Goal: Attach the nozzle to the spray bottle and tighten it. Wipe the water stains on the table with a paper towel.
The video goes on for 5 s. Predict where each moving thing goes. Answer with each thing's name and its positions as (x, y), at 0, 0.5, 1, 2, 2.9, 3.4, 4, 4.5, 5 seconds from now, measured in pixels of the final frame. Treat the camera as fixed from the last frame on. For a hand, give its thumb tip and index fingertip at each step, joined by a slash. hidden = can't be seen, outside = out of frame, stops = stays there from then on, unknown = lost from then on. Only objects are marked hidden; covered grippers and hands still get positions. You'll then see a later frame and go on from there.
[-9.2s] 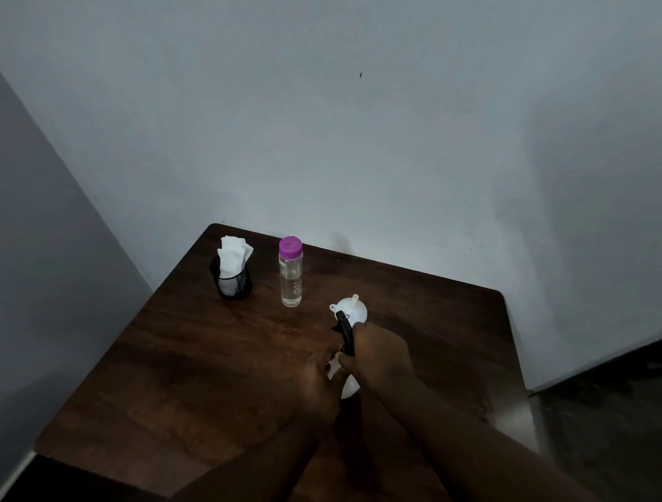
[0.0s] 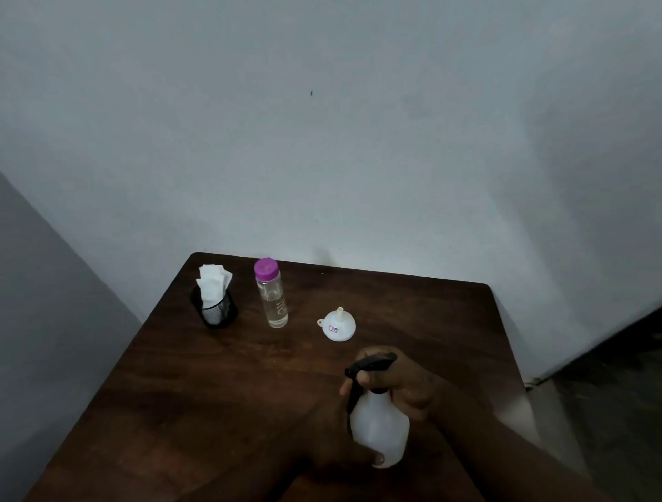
white spray bottle with black nozzle: (379, 416) (396, 353) (399, 318) stops
folded white paper towel: hidden hidden hidden hidden hidden hidden (206, 292) (198, 286) (239, 356)
right hand: (351, 375)/(347, 376) (414, 359)/(416, 351) (407, 327)/(412, 313) (412, 349)/(419, 346) (233, 315)/(232, 319) (219, 286)/(219, 285) (206, 290)/(205, 289) (208, 270)/(207, 270) (264, 348)/(266, 347)

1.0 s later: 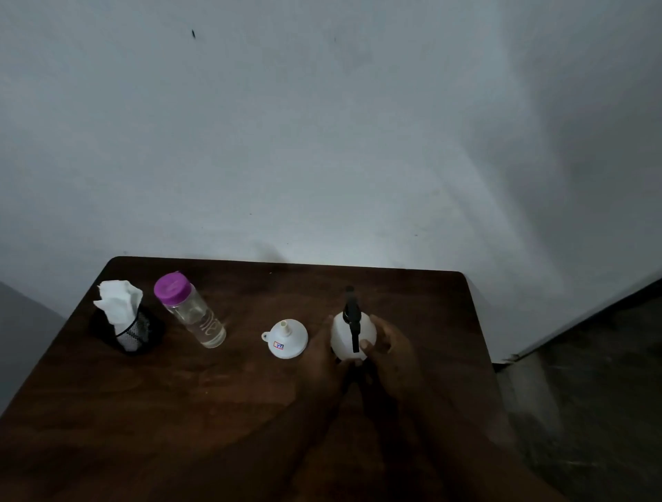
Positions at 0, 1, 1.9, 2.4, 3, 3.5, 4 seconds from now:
folded white paper towel: hidden hidden hidden hidden (102, 321) (72, 324) (148, 401)
left hand: (360, 357)/(343, 322) (340, 390)/(320, 343) (118, 372)/(122, 357) (95, 313)/(90, 296) (96, 325)/(94, 321) (86, 327)/(83, 328) (128, 408)/(122, 398)
right hand: (362, 344)/(369, 324) (366, 375)/(375, 368) (118, 362)/(116, 368) (117, 312)/(117, 311) (100, 319)/(100, 317) (77, 303)/(73, 304) (181, 388)/(186, 385)

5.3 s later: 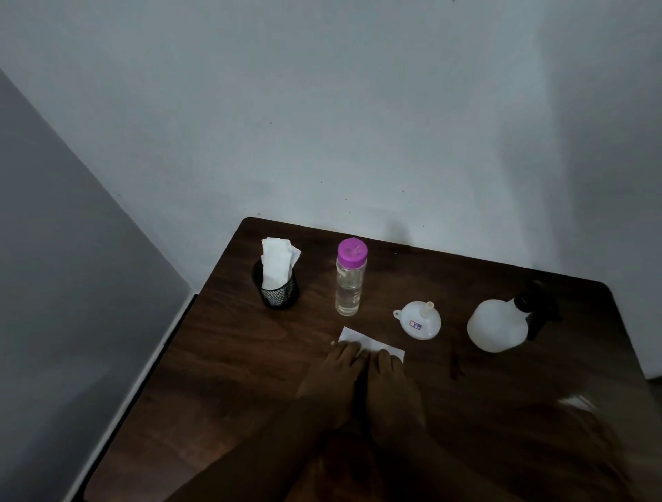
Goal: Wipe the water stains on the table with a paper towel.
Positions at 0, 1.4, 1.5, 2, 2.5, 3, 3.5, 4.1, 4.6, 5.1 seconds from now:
folded white paper towel: (370, 348) (319, 343) (330, 344) (385, 348) (438, 355) (482, 366) (532, 375) (531, 395) (455, 375) (378, 347)
left hand: (364, 395)/(368, 346) (327, 375)/(321, 345) (340, 376)/(332, 346) (397, 381)/(387, 352) (449, 394)/(437, 358) (495, 411)/(483, 368) (546, 424)/(536, 378) (517, 433)/(527, 390) (441, 410)/(453, 370) (363, 389)/(374, 345)
right hand: (362, 387)/(372, 360) (338, 380)/(333, 353) (349, 382)/(343, 354) (404, 390)/(396, 358) (448, 391)/(440, 356) (489, 405)/(483, 371) (549, 460)/(542, 419) (509, 434)/(515, 398) (435, 416)/(444, 378) (364, 389)/(372, 356)

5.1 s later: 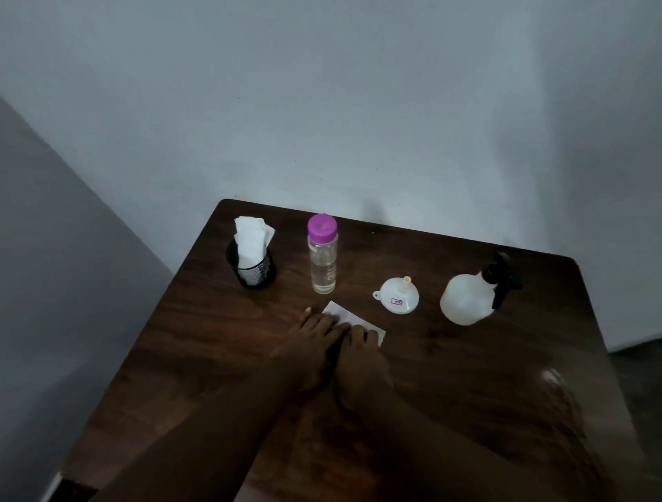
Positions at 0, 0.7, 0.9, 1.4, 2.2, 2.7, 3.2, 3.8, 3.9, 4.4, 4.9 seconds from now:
folded white paper towel: (353, 323) (269, 306) (264, 310) (287, 330) (414, 352) (501, 361) (524, 385) (435, 377) (421, 373) (338, 339) (277, 321)
left hand: (337, 363)/(348, 321) (260, 337)/(264, 310) (260, 341)/(262, 315) (302, 362)/(289, 331) (443, 397)/(423, 361) (539, 418)/(506, 368) (525, 426)/(522, 384) (419, 416)/(428, 372) (402, 411)/(414, 367) (318, 378)/(331, 336) (262, 355)/(267, 323)
right hand: (339, 363)/(348, 332) (271, 352)/(271, 318) (271, 351)/(270, 323) (308, 370)/(299, 343) (429, 387)/(414, 354) (511, 400)/(502, 366) (515, 427)/(512, 393) (417, 421)/(422, 381) (397, 418)/(405, 375) (325, 382)/(331, 353) (276, 366)/(277, 336)

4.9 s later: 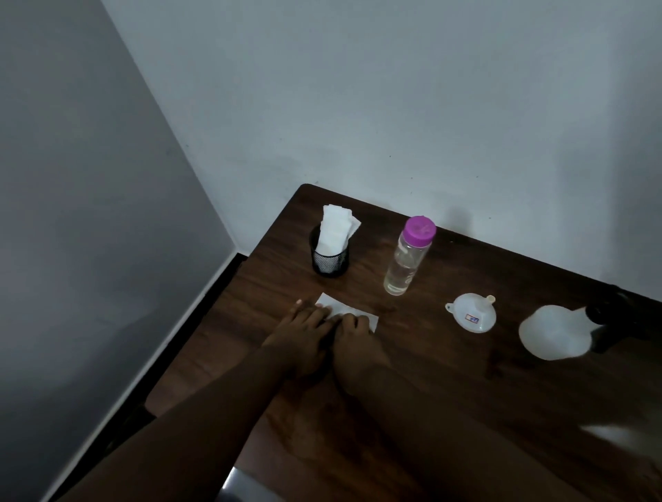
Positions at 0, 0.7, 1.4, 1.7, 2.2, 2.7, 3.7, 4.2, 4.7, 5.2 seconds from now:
folded white paper towel: (346, 313) (339, 339) (451, 392) (516, 416) (600, 444) (606, 467) (413, 378) (339, 337) (313, 357) (369, 391)
left hand: (332, 343)/(338, 313) (365, 382)/(347, 349) (501, 458)/(468, 409) (576, 501)/(535, 451) outside/(631, 461) outside/(605, 468) (379, 417)/(403, 375) (318, 383)/(332, 337) (333, 414)/(318, 366) (424, 458)/(386, 403)
right hand: (339, 356)/(342, 327) (357, 372)/(343, 342) (471, 425)/(451, 390) (548, 486)/(533, 438) outside/(605, 473) outside/(586, 467) (390, 418)/(397, 383) (325, 379)/(328, 344) (323, 392)/(318, 361) (389, 419)/(370, 388)

